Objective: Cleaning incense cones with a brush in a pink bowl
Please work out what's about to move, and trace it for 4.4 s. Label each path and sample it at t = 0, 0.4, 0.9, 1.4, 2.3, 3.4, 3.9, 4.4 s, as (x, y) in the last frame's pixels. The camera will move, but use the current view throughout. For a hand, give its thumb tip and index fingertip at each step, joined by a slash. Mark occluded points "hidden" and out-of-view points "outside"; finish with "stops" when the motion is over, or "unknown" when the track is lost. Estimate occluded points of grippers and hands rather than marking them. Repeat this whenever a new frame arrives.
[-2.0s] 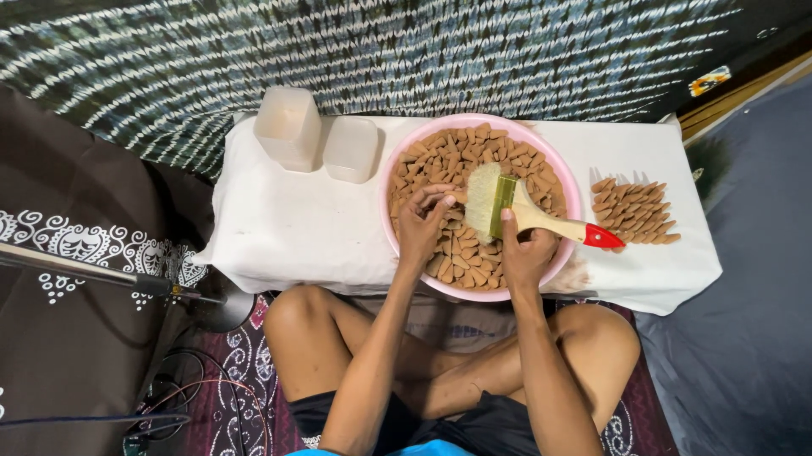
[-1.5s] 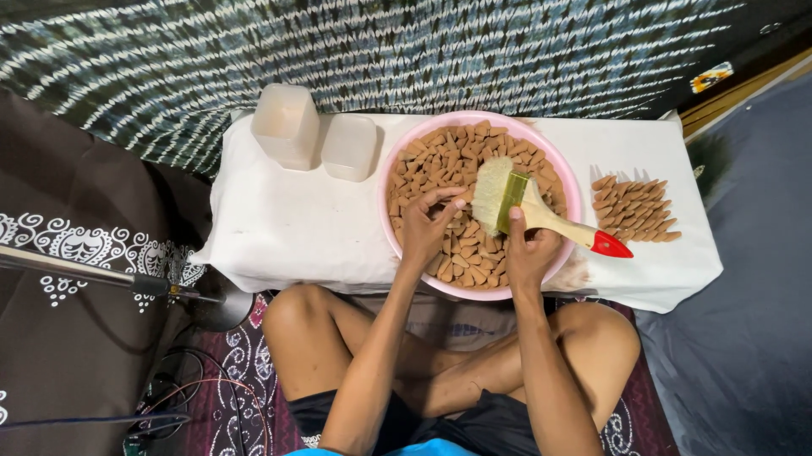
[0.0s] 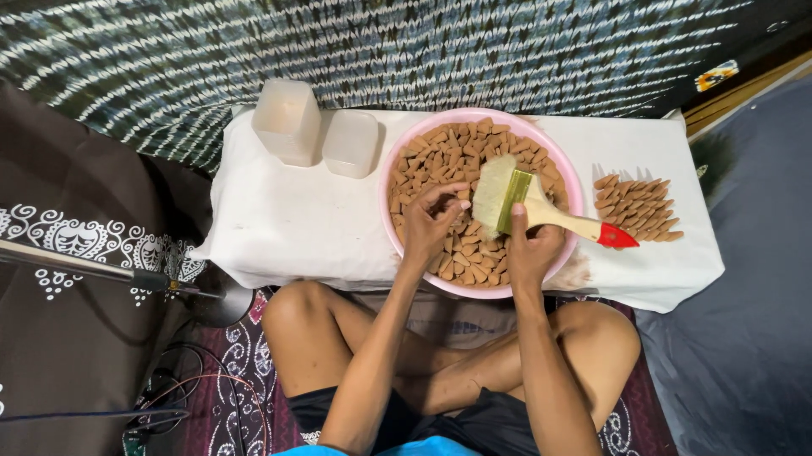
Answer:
left hand: (467, 204)/(463, 184) (466, 201)/(461, 185) (468, 202)/(460, 184) (458, 189)/(463, 179) (460, 193)/(457, 179) (461, 196)/(461, 184) (472, 199)/(464, 182) (460, 197)/(463, 186)

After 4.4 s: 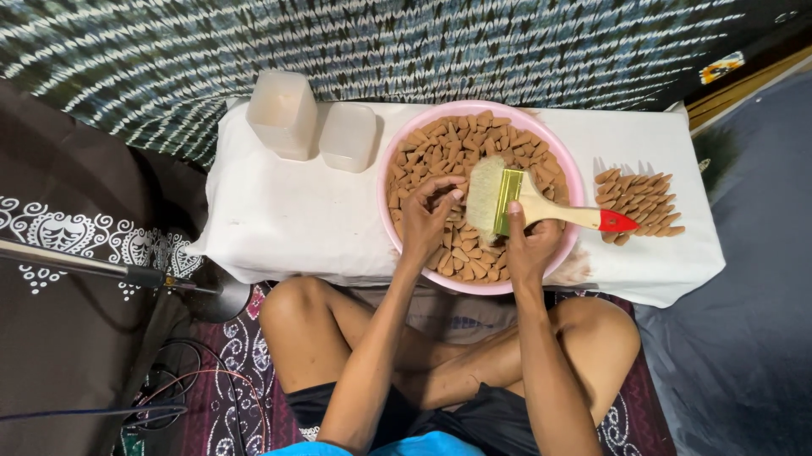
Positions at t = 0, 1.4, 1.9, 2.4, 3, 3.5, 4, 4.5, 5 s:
left hand: (459, 192)/(463, 180) (468, 194)/(467, 178) (461, 190)/(457, 177) (468, 191)/(462, 184) (468, 191)/(463, 180) (468, 192)/(470, 181) (455, 188)/(457, 178) (460, 190)/(464, 180) (477, 202)/(469, 185)
right hand: (514, 202)/(515, 203) (526, 200)/(532, 193) (520, 201)/(523, 203) (516, 205)/(518, 206) (512, 205)/(512, 207) (516, 203)/(519, 201) (525, 203)/(530, 193) (520, 202)/(524, 203) (518, 204)/(522, 203)

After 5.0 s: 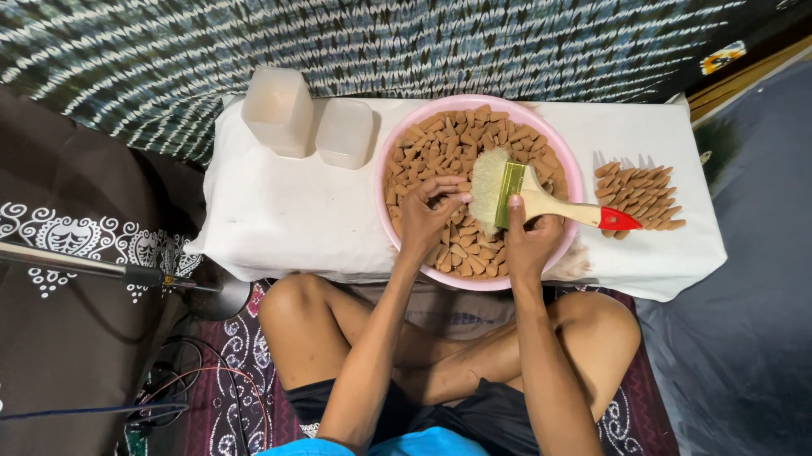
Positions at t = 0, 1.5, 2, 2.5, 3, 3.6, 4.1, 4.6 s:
wide paintbrush with red-tipped wooden handle: (533, 200) (528, 198) (527, 200) (541, 197) (545, 205) (567, 218) (572, 218) (589, 227)
brown incense cone: (464, 187) (461, 183) (461, 185) (466, 187) (474, 194) (497, 209) (513, 206) (525, 206)
left hand: (474, 196)/(465, 179) (461, 191)/(457, 173) (463, 188)/(463, 173) (464, 188)/(461, 168) (474, 198)/(471, 175) (501, 215)/(499, 200) (518, 214)/(515, 195) (521, 211)/(523, 199)
right hand: (515, 198)/(520, 197) (510, 197)/(519, 197) (509, 198)/(515, 202) (526, 195)/(525, 195) (534, 205)/(534, 214) (555, 215)/(554, 221) (558, 220)/(558, 230) (575, 224)/(569, 229)

